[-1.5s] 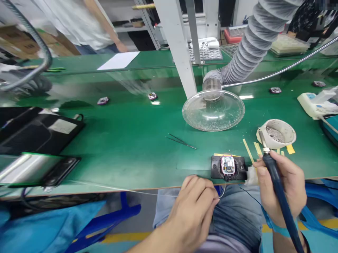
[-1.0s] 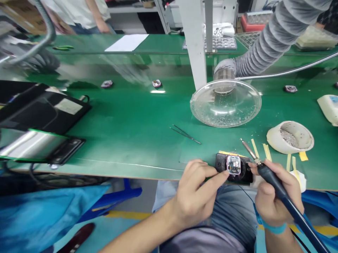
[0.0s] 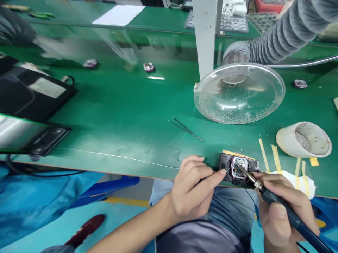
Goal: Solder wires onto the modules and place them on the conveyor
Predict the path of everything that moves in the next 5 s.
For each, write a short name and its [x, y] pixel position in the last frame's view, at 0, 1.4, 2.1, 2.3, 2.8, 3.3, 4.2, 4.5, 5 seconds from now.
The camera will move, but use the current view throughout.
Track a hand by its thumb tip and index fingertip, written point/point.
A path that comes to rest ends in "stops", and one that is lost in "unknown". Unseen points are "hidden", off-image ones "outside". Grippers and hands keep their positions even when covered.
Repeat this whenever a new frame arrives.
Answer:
soldering iron with dark blue handle: [277, 202] [285, 190] [256, 195] [268, 190] [273, 189] [274, 191] [285, 205] [281, 205] [285, 205]
black tweezers: [186, 129] [189, 131] [194, 127] [198, 144] [210, 148] [210, 148] [221, 173] stops
thin silver solder wire: [135, 159] [128, 168] stops
left hand: [207, 176]/[224, 174] [180, 128]/[186, 122] [191, 147]/[196, 148] [213, 153]/[218, 152] [221, 154]/[227, 154] [223, 154]/[228, 154] [229, 166]/[237, 168] stops
right hand: [269, 203]/[267, 186] [280, 192]/[274, 172] [235, 184]/[248, 164] [245, 188]/[265, 160] [252, 190]/[272, 160] [252, 189]/[272, 161] [286, 210]/[276, 182] [274, 204]/[266, 186] [284, 205]/[272, 186]

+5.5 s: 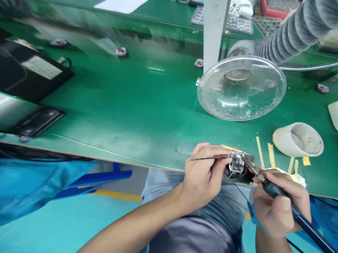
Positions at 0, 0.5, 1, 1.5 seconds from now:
black tweezers: [212, 157] [217, 161] [218, 157] [220, 149]
right hand: [279, 195]/[269, 178] [274, 193]/[267, 176] [267, 194]/[262, 178] [267, 192]/[263, 177]

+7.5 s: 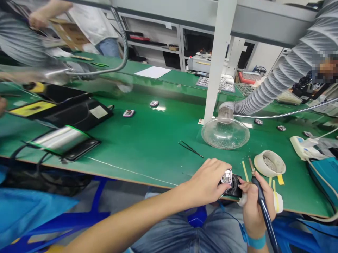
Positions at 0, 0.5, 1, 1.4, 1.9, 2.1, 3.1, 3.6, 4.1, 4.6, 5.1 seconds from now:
soldering iron with dark blue handle: [260, 195] [283, 208] [264, 197] [253, 195] [251, 201] [250, 199] [249, 200] [254, 197] [256, 196] [231, 195] [249, 193]
black tweezers: [190, 148] [190, 148] [190, 148] [190, 148] [190, 148] [190, 148] [190, 148] [190, 148] [190, 150] [196, 151] [207, 160]
thin silver solder wire: [140, 174] [140, 174] [146, 178] [146, 171] [145, 170] [145, 170] [145, 170] [144, 170] [139, 175] stops
left hand: [227, 186]/[231, 172] [224, 190]/[228, 180] [212, 201]/[215, 206] [209, 183]/[218, 183] [208, 184]/[216, 182] [208, 183]/[216, 182] [210, 182]/[218, 182] [211, 192]/[220, 192] [181, 149]/[185, 148] [185, 157]/[188, 160] [216, 167]/[220, 166]
right hand: [251, 185]/[254, 174] [265, 190]/[283, 182] [248, 187]/[262, 176] [242, 196]/[246, 179] [248, 203]/[245, 190] [248, 201]/[244, 190] [245, 201]/[243, 190] [252, 198]/[251, 185] [254, 198]/[255, 185] [220, 195]/[225, 176] [236, 193]/[249, 171]

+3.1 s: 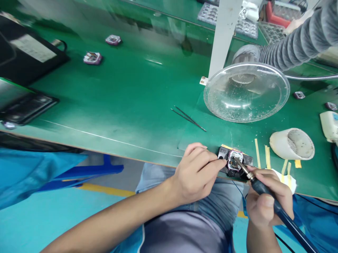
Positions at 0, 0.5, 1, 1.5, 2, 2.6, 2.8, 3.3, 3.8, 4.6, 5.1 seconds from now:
soldering iron with dark blue handle: [266, 193] [275, 190] [275, 187] [242, 184] [269, 186] [270, 184] [271, 184] [274, 190] [270, 195] [275, 194] [274, 193]
black tweezers: [189, 118] [189, 118] [190, 120] [199, 122] [215, 138] [216, 145] [216, 145] [219, 155] [219, 159] [212, 157] [219, 161]
left hand: [214, 163]/[226, 164] [215, 175]/[227, 177] [178, 117]/[183, 116] [181, 130]/[187, 132] [225, 147]/[230, 146] [226, 150]/[233, 153] [225, 150]/[233, 152] [227, 153]/[235, 156] [226, 156]/[236, 159] [227, 156]/[235, 156] [229, 156]/[238, 158]
right hand: [261, 194]/[257, 177] [274, 195]/[269, 172] [274, 190]/[273, 172] [226, 178]/[238, 163] [249, 181]/[272, 158] [256, 181]/[274, 160] [257, 181]/[275, 161] [271, 198]/[271, 169] [270, 194]/[260, 178] [280, 196]/[269, 175] [274, 194]/[265, 175]

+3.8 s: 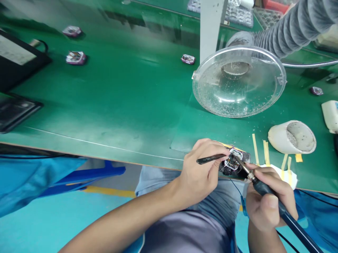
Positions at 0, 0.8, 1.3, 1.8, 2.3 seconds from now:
black tweezers: [212, 158] [203, 156] [211, 159] [211, 162] [214, 165]
right hand: [267, 193]/[258, 175] [278, 195]/[267, 172] [272, 193]/[263, 173] [265, 190]/[258, 174] [263, 190]/[257, 173]

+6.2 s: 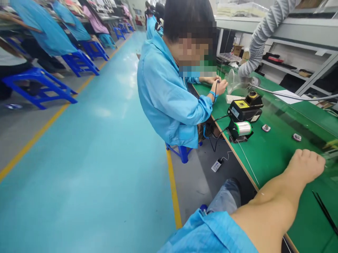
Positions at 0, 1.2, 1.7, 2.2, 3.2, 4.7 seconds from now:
small square purple module: hidden hidden hidden [302, 169] outside outside

